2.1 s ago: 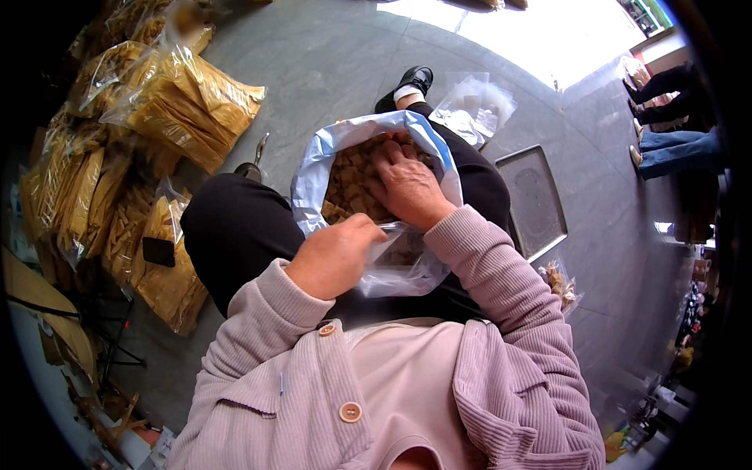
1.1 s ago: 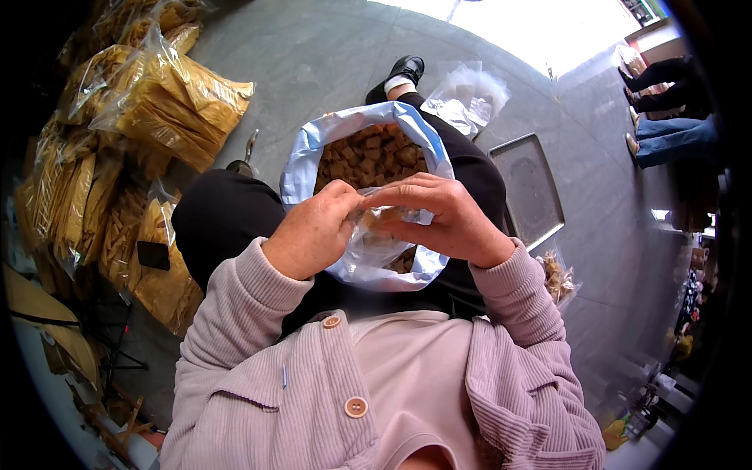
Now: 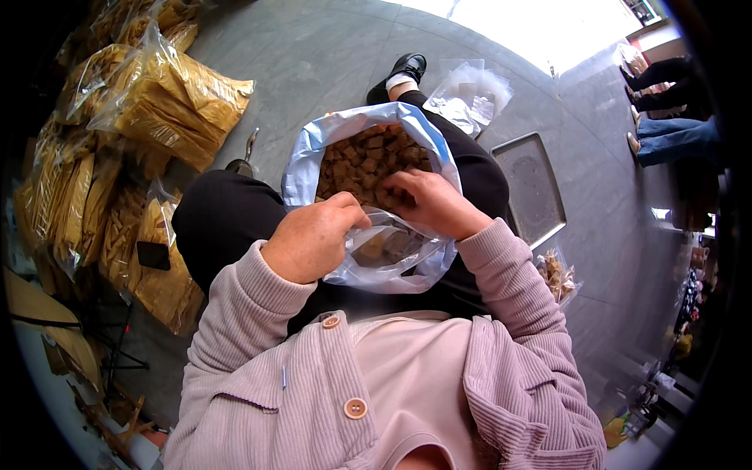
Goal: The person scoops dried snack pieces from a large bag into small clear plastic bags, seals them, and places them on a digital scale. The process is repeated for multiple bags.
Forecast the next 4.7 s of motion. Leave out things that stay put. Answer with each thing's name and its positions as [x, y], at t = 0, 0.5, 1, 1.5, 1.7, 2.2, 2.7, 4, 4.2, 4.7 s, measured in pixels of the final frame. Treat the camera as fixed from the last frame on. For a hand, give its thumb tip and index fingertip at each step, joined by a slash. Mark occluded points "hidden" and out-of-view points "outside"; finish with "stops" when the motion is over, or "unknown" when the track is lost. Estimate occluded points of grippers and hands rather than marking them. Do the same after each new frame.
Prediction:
small clear plastic zip bag: [383, 244] [384, 246] [383, 243] [383, 241] [382, 230] [379, 232] [387, 265] [390, 242] stops
left hand: [340, 228]/[359, 225] [341, 228]/[359, 226] [345, 227]/[361, 224] [347, 226]/[361, 220] [347, 222]/[362, 211] [336, 216]/[358, 202] [343, 243]/[369, 244] [340, 226]/[363, 221] [342, 225]/[364, 220] [350, 226]/[364, 221]
right hand: [396, 206]/[387, 189] [401, 205]/[392, 189] [411, 174]/[405, 163] [407, 173]/[402, 161] [402, 169]/[398, 155] [397, 221]/[391, 209] [348, 223]/[326, 197] [383, 173]/[377, 150] [390, 163]/[391, 142] [366, 167]/[348, 154]

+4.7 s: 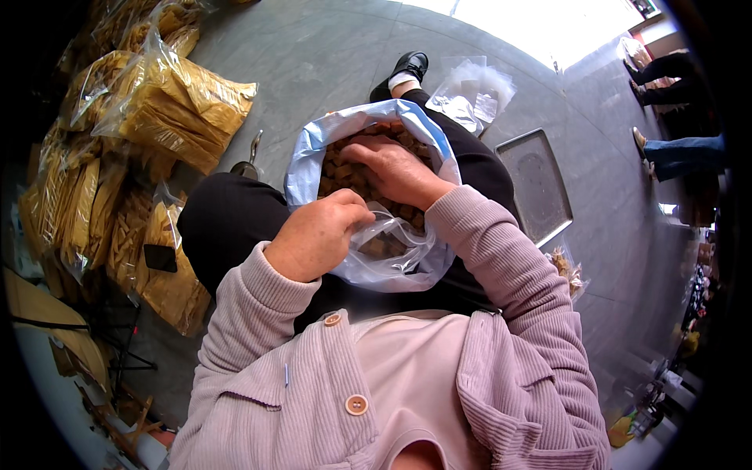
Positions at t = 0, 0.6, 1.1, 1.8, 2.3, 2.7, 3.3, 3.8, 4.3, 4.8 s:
left hand: [352, 227]/[366, 221] [350, 219]/[363, 201] [350, 226]/[367, 219] [351, 219]/[366, 205] [350, 224]/[369, 214] stops
right hand: [368, 167]/[349, 155] [396, 219]/[386, 207] [397, 193]/[385, 169] [405, 174]/[393, 154] [397, 184]/[386, 168] [392, 176]/[385, 154] [387, 172]/[386, 140] [376, 164]/[375, 134] [383, 193]/[370, 164] [397, 178]/[393, 163]

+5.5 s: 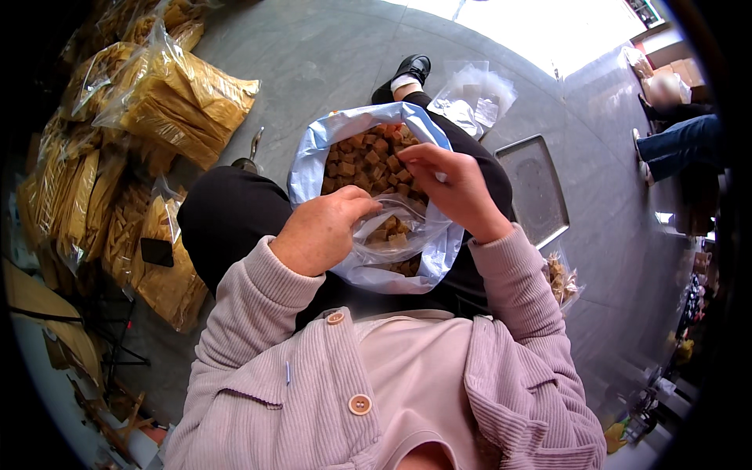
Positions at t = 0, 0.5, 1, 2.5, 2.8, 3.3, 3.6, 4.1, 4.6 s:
left hand: [354, 221]/[374, 207] [356, 223]/[374, 214] [355, 225]/[372, 217] [352, 230]/[373, 222] [354, 227]/[373, 218] [352, 216]/[373, 201] [356, 214]/[371, 186] [352, 225]/[373, 188] [353, 228]/[372, 202]
right hand: [409, 179]/[401, 165] [410, 191]/[394, 167] [396, 204]/[382, 178] [390, 199]/[382, 187] [404, 199]/[398, 184] [400, 225]/[392, 199] [395, 244]/[392, 217] [414, 221]/[420, 217] [380, 174]/[380, 147]

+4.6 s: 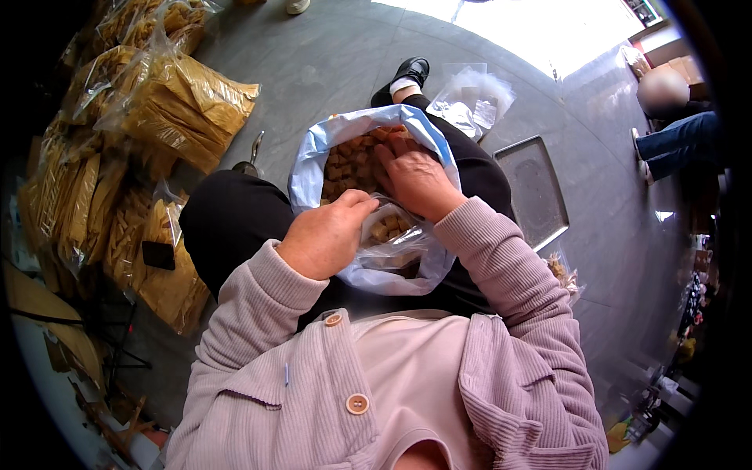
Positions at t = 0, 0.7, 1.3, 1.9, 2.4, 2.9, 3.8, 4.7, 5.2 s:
right hand: [379, 176]/[379, 150] [389, 179]/[394, 164] [402, 187]/[400, 179] [405, 201]/[394, 185] [393, 190]/[392, 175] [410, 172]/[406, 159] [394, 199]/[388, 178] [418, 152]/[403, 155] [393, 162]/[383, 141]

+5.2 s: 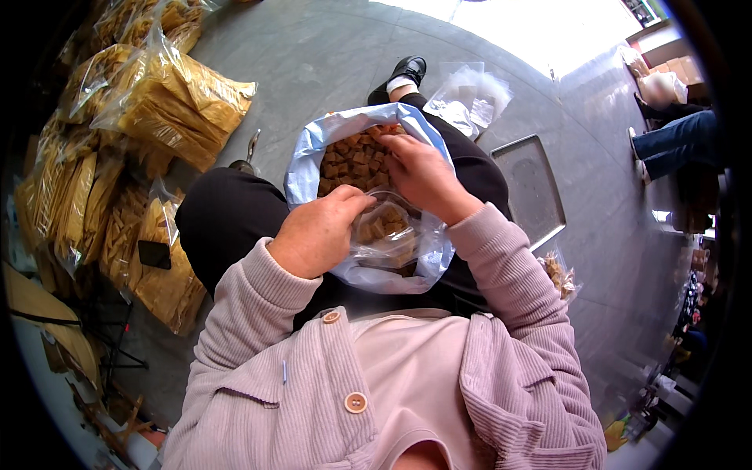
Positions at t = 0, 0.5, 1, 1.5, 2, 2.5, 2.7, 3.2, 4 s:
right hand: [391, 160]/[380, 140] [395, 181]/[386, 162] [401, 167]/[400, 159] [401, 168]/[397, 159] [393, 192]/[390, 181] [389, 188]/[385, 180] [393, 193]/[383, 182] [396, 200]/[382, 186] [355, 162]/[362, 132]

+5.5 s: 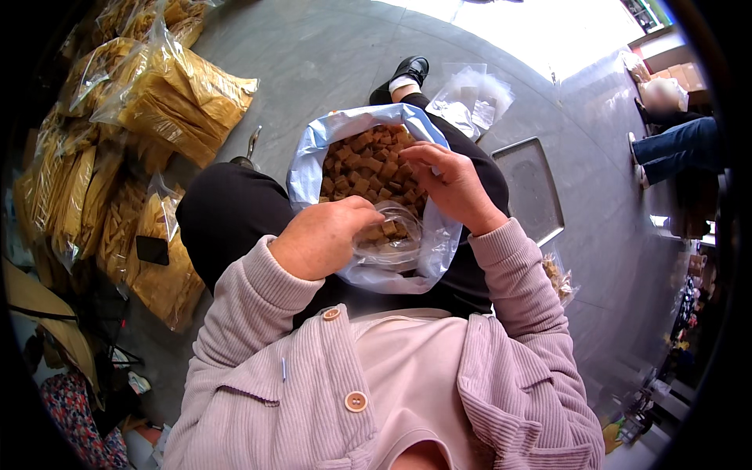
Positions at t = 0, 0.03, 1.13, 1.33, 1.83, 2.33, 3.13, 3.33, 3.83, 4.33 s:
small clear plastic zip bag: [387, 235] [387, 235] [386, 231] [385, 232] [387, 234] [388, 232] [379, 190] [377, 176] [382, 162] [383, 165]
tan dried snack cube: hidden hidden [401, 168] [387, 213] hidden hidden hidden hidden hidden hidden
left hand: [349, 229]/[377, 218] [349, 228]/[377, 218] [346, 224]/[372, 207] [350, 222]/[372, 200] [350, 227]/[375, 215] [349, 226]/[372, 212] [329, 177]/[356, 151] [331, 172]/[353, 139] [340, 167]/[366, 129] [342, 174]/[363, 131]
right hand: [414, 173]/[401, 160] [415, 174]/[403, 161] [410, 180]/[402, 163] [406, 212]/[393, 200] [390, 179]/[365, 156] [391, 180]/[380, 157] [442, 184]/[436, 171] [439, 149]/[433, 136] [455, 132]/[455, 113] [411, 221]/[403, 203]

